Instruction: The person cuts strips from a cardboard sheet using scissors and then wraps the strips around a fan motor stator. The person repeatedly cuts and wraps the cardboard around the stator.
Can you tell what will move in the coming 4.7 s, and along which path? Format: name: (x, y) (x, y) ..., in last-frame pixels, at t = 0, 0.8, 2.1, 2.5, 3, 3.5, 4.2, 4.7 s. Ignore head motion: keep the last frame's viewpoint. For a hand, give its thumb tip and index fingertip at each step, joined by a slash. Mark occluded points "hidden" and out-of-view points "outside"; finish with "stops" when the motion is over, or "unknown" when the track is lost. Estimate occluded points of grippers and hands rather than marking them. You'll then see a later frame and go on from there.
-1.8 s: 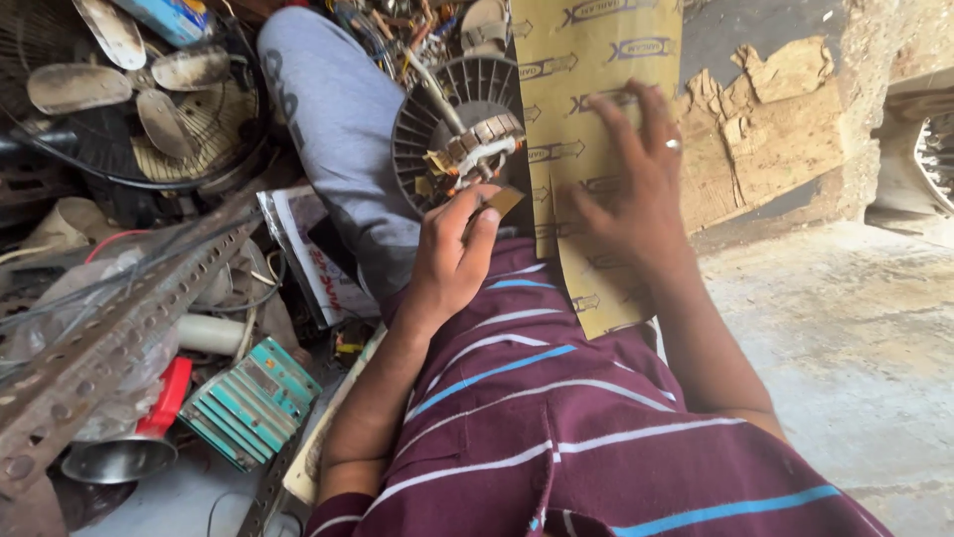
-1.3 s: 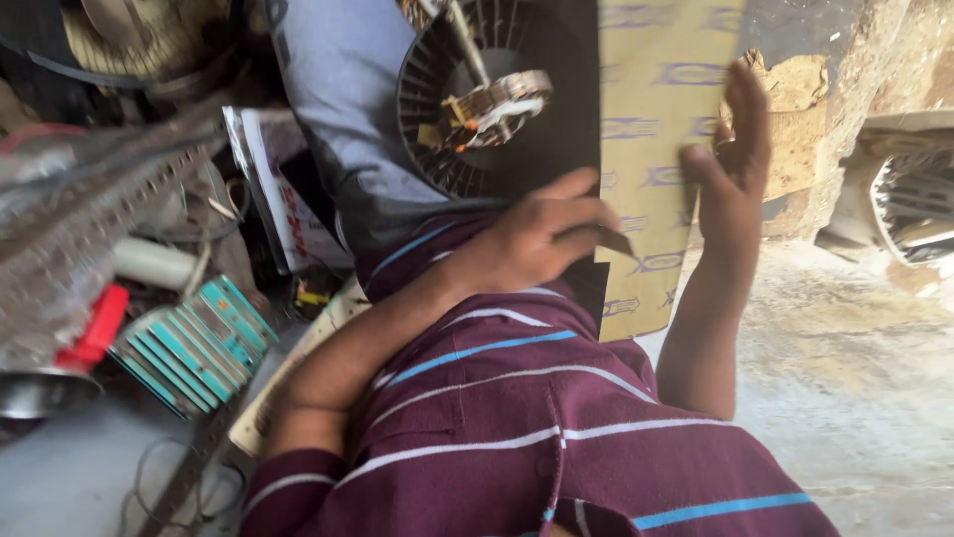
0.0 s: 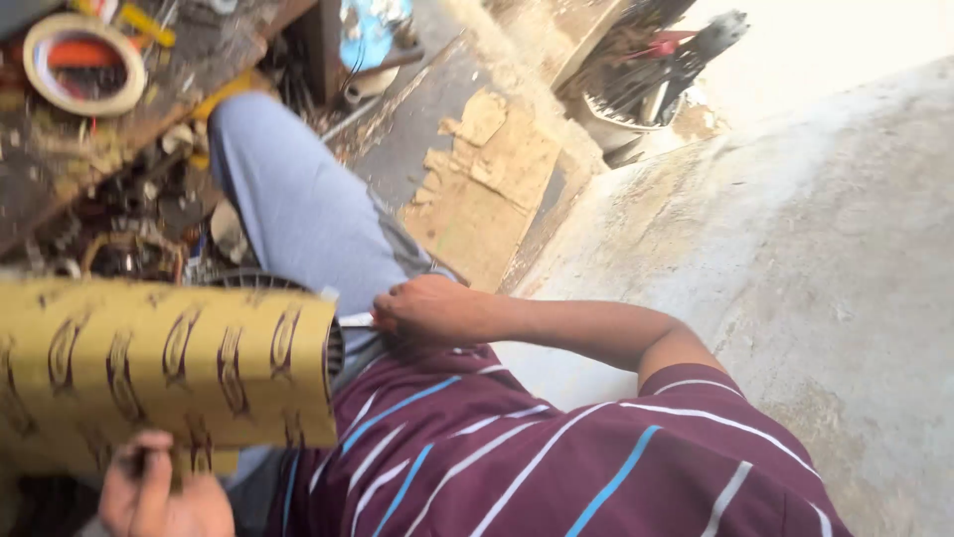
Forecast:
large yellow printed cardboard sheet: (157, 373) (18, 440) stops
small yellow cardboard strip: hidden (244, 426) (268, 417) (249, 445) (248, 410) (247, 411) (250, 422) (244, 454)
orange-handled scissors: (362, 321) (330, 405) (323, 405) (346, 383) (307, 411) (306, 408) (306, 414) (301, 414)
left hand: (159, 463)/(161, 455) (235, 444)/(242, 417) (266, 430)/(274, 402) (236, 418)/(205, 418) (248, 414)/(231, 439) (246, 405)/(239, 401) (245, 407)/(247, 395) (254, 414)/(257, 399)
right hand: (393, 324)/(389, 315) (395, 389)/(347, 369) (378, 392)/(349, 378) (389, 380)/(366, 360) (348, 420)/(327, 394) (348, 417)/(326, 392) (353, 415)/(330, 389) (346, 406)/(331, 383)

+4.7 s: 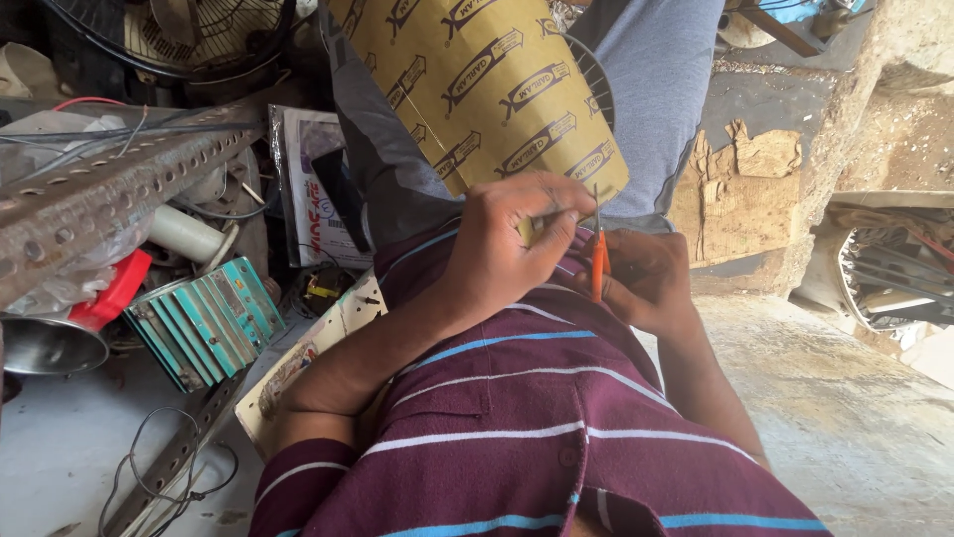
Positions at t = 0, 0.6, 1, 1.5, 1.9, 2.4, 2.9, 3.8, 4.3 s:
large yellow printed cardboard sheet: (477, 75) (477, 75) (477, 75) (477, 75) (477, 75) (477, 75) (477, 75) (477, 75) (458, 53)
small yellow cardboard strip: (529, 228) (559, 218) (557, 218) (566, 227) (584, 213) (597, 230) (594, 217) (600, 222) (646, 218)
orange-handled scissors: (599, 251) (616, 267) (674, 212) (625, 168) (631, 184) stops
left hand: (569, 212)/(584, 206) (572, 216)/(586, 156) (568, 215)/(579, 153) (564, 197)/(543, 161) (583, 207)/(569, 178) (558, 242)/(597, 192) (583, 226)/(583, 187) (610, 232)/(602, 188) (437, 146)/(385, 108)
right hand: (584, 276)/(587, 248) (611, 301)/(614, 265) (656, 218)/(674, 199) (619, 214)/(632, 206) (617, 224)/(624, 206) (636, 214)/(643, 193) (625, 250)/(625, 220) (627, 224)/(625, 214) (674, 214)/(668, 209)

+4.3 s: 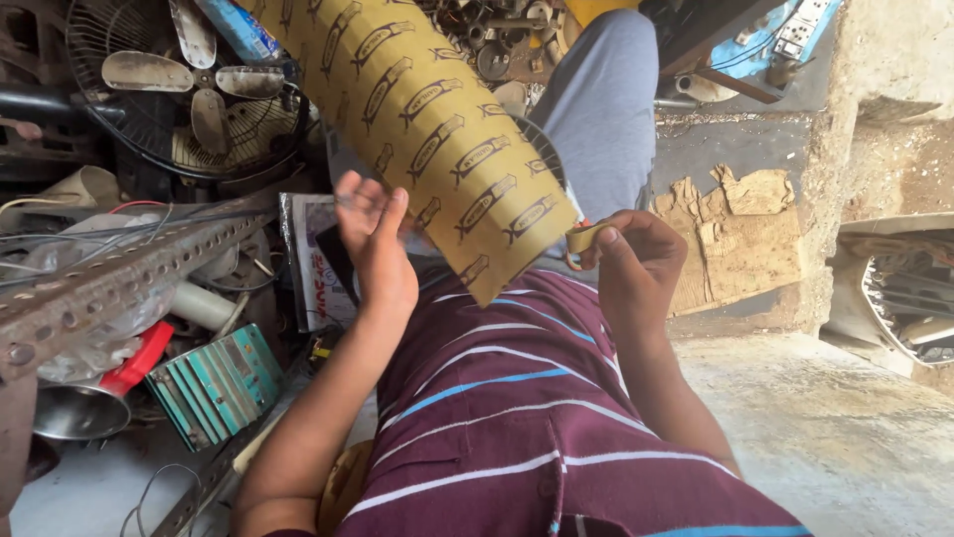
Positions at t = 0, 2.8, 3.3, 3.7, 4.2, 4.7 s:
large yellow printed cardboard sheet: (410, 119) hidden hidden hidden (492, 123) (487, 129)
small yellow cardboard strip: (583, 239) hidden hidden hidden (660, 257) (662, 262)
right hand: (606, 233)/(602, 230) (486, 163)/(495, 173) (478, 158)/(492, 170) (497, 197)/(505, 201) (692, 261)/(710, 223) (703, 267)/(683, 233)

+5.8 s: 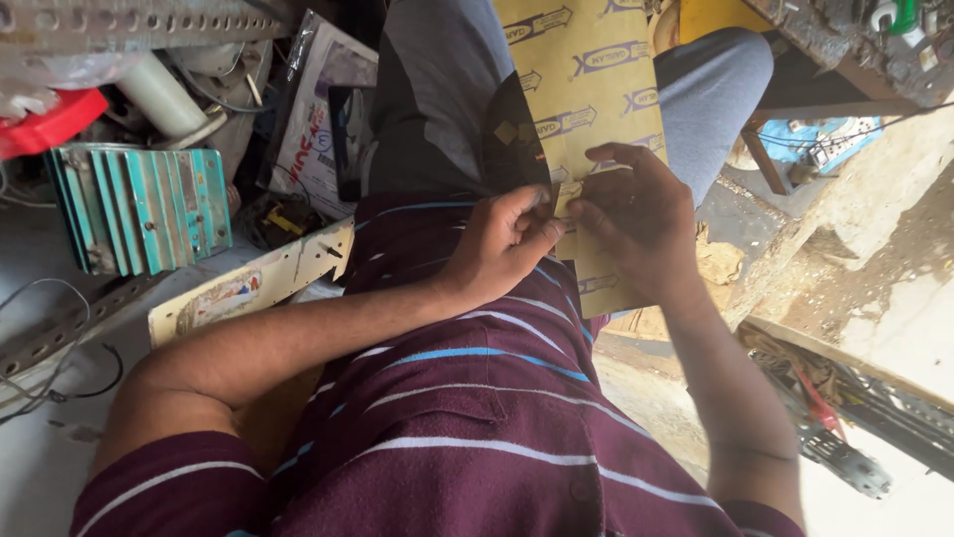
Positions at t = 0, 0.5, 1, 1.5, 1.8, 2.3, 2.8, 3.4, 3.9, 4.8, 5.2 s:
large yellow printed cardboard sheet: (593, 90) (598, 100) (601, 110) (603, 112) (603, 112) (603, 107) (594, 102) (598, 103) (600, 103) (612, 11) (596, 61)
small yellow cardboard strip: (566, 216) (563, 202) (563, 200) (561, 202) (561, 200) (562, 201) (562, 201) (564, 199) (565, 208) (573, 211) (556, 186)
left hand: (560, 226)/(564, 216) (557, 214)/(565, 209) (556, 208)/(559, 208) (555, 211)/(559, 207) (556, 210)/(561, 207) (560, 215)/(564, 211) (552, 186)/(556, 199) (567, 233)/(560, 208) (558, 182)/(562, 184) (563, 181)/(563, 179) (550, 155)/(546, 160)
right hand: (576, 209)/(594, 155) (568, 179)/(579, 138) (571, 171)/(582, 147) (568, 174)/(584, 147) (568, 174)/(585, 147) (570, 177)/(587, 147) (566, 177)/(590, 154) (571, 174)/(598, 155) (572, 181)/(600, 167) (591, 189)/(606, 165) (687, 259)/(681, 260)

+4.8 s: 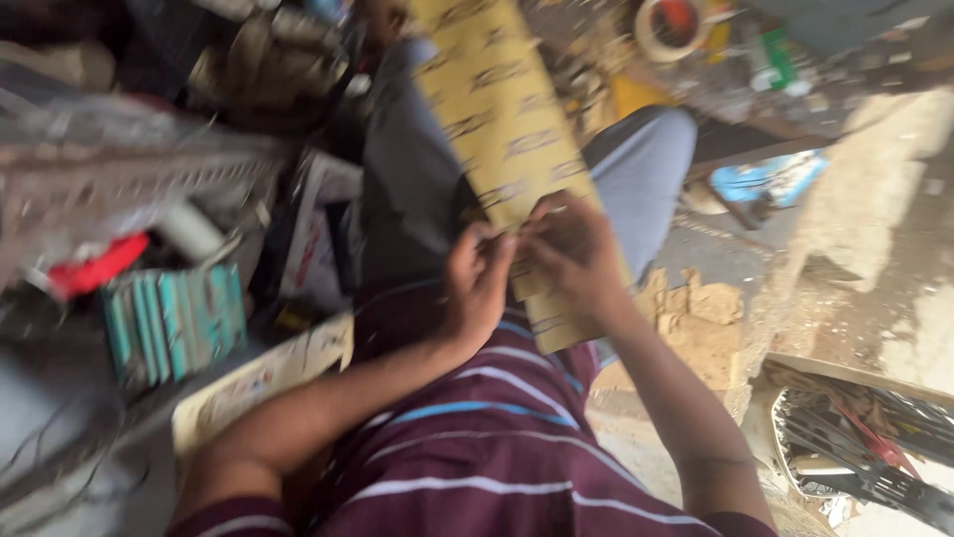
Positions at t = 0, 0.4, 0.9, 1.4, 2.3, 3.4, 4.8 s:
large yellow printed cardboard sheet: (507, 119) (506, 155) (513, 182) (689, 154) (669, 281) (680, 249) (651, 250)
small yellow cardboard strip: (522, 268) (502, 252) (557, 209) (648, 136) (604, 275) (531, 282) (527, 286)
orange-handled scissors: hidden hidden hidden hidden (736, 287) (593, 333) (587, 324)
left hand: (507, 247)/(508, 246) (491, 229)/(489, 234) (460, 190)/(456, 195) (646, 172)/(629, 165) (646, 261)/(646, 255) (572, 272)/(568, 270) (563, 269)/(558, 264)
right hand: (531, 248)/(537, 227) (641, 288)/(637, 290) (626, 333)/(635, 324) (626, 292)/(638, 264) (725, 322)/(735, 268) (600, 380)/(585, 338) (594, 358)/(576, 322)

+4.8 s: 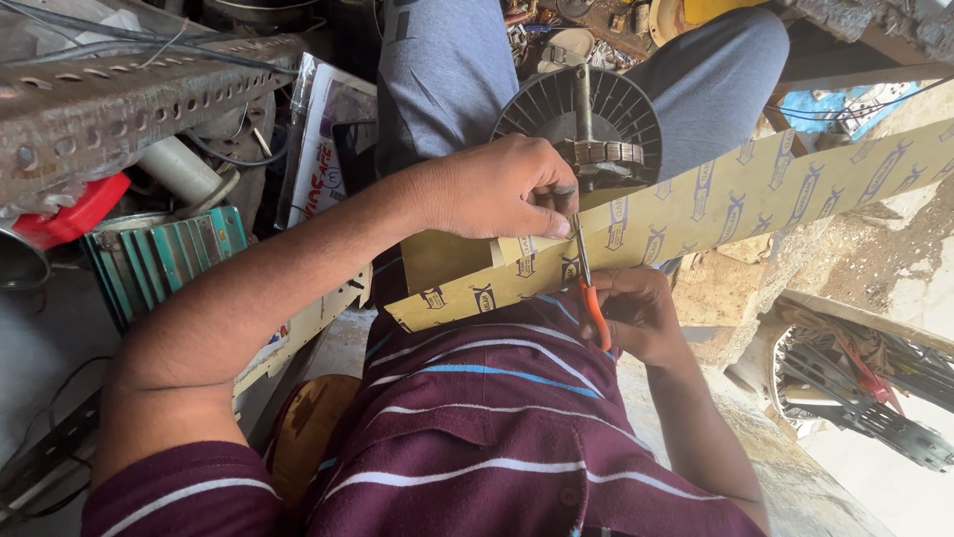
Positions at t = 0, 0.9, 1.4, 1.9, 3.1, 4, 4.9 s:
large yellow printed cardboard sheet: (678, 221) (672, 220) (677, 222) (576, 280) (740, 323) (762, 291) (790, 98)
small yellow cardboard strip: (522, 249) (524, 257) (522, 262) (520, 272) (447, 156) (487, 194) (572, 262)
orange-handled scissors: (589, 291) (591, 289) (596, 284) (668, 255) (667, 208) (678, 186) (543, 155)
left hand: (567, 234)/(562, 225) (562, 247)/(555, 234) (561, 251)/(558, 242) (576, 266)/(580, 246) (462, 119)/(449, 121) (513, 155)/(491, 156) (579, 238)/(579, 220)
right hand: (591, 331)/(576, 285) (594, 330)/(576, 285) (595, 328)/(583, 286) (643, 254)/(696, 217) (680, 238)/(691, 181) (684, 227)/(692, 175) (563, 182)/(560, 125)

